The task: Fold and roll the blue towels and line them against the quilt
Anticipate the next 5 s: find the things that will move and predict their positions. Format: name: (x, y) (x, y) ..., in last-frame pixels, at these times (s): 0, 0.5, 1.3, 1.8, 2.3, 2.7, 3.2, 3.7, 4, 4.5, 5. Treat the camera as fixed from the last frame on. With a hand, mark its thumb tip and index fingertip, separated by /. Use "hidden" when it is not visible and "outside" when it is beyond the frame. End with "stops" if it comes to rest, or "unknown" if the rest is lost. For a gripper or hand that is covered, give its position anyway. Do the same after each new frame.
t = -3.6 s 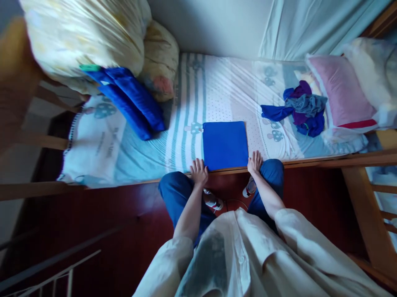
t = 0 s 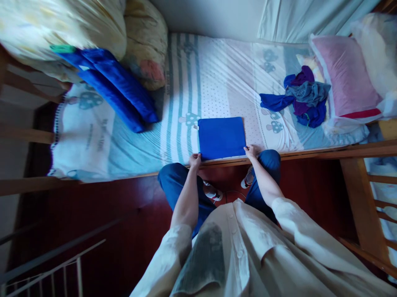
left hand: (199, 153)/(200, 155) (199, 154)/(199, 155) (200, 154)/(199, 153) (208, 162)/(209, 151) (204, 161)/(208, 153) (203, 168)/(209, 158) (202, 155)/(202, 152) stops
right hand: (244, 147)/(244, 147) (245, 147)/(245, 147) (246, 149)/(246, 148) (240, 158)/(236, 151) (243, 154)/(238, 150) (246, 158)/(239, 154) (244, 150)/(244, 147) stops

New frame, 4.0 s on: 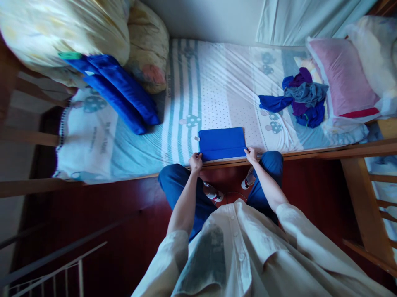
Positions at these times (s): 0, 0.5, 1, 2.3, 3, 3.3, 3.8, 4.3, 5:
left hand: (200, 153)/(201, 154) (200, 153)/(200, 154) (200, 154)/(201, 154) (204, 162)/(209, 155) (202, 155)/(201, 152) stops

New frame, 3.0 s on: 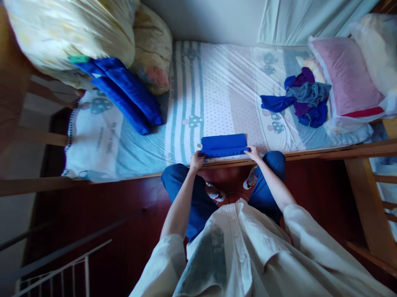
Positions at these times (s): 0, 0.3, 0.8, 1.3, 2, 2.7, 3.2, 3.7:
left hand: (204, 155)/(203, 151) (203, 152)/(203, 152) (203, 153)/(202, 154) (202, 155)/(202, 155) (203, 155)/(202, 154) (211, 160)/(210, 150) (207, 158)/(210, 150) (207, 165)/(211, 157)

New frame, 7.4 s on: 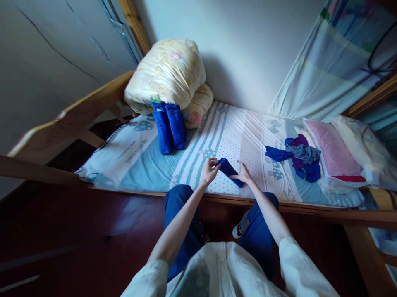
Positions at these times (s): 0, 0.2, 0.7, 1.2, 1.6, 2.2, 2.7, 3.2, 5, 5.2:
bright blue towel: (230, 172) (231, 170) (208, 160) (180, 136) (174, 130) stops
left hand: (221, 164)/(217, 160) (226, 164)/(223, 158) (201, 155)/(195, 144) (185, 147)/(177, 144) (178, 140)/(171, 137) (180, 140)/(169, 135) (195, 157)/(193, 149) (228, 194)/(230, 181) (223, 190)/(228, 178) (223, 190)/(228, 178)
right hand: (230, 176)/(235, 161) (222, 172)/(226, 161) (199, 156)/(205, 152) (160, 132)/(169, 129) (153, 126)/(164, 123) (157, 128)/(169, 121) (192, 154)/(203, 145) (261, 173)/(263, 171) unknown

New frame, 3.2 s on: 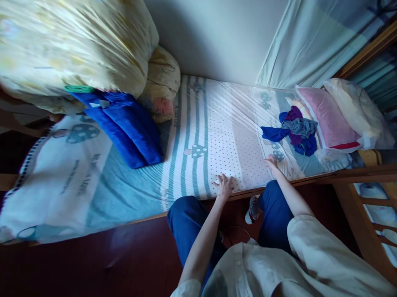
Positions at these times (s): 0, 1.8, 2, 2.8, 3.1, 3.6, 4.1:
gray-blue towel: (300, 126) (300, 126) (296, 133) (265, 181) (266, 215) (266, 238) (276, 258)
left hand: (234, 190)/(232, 175) (227, 186)/(229, 171) (227, 186)/(229, 171) (246, 196)/(249, 183) (267, 247)/(273, 246) (257, 268)/(264, 268) (279, 286)/(285, 288)

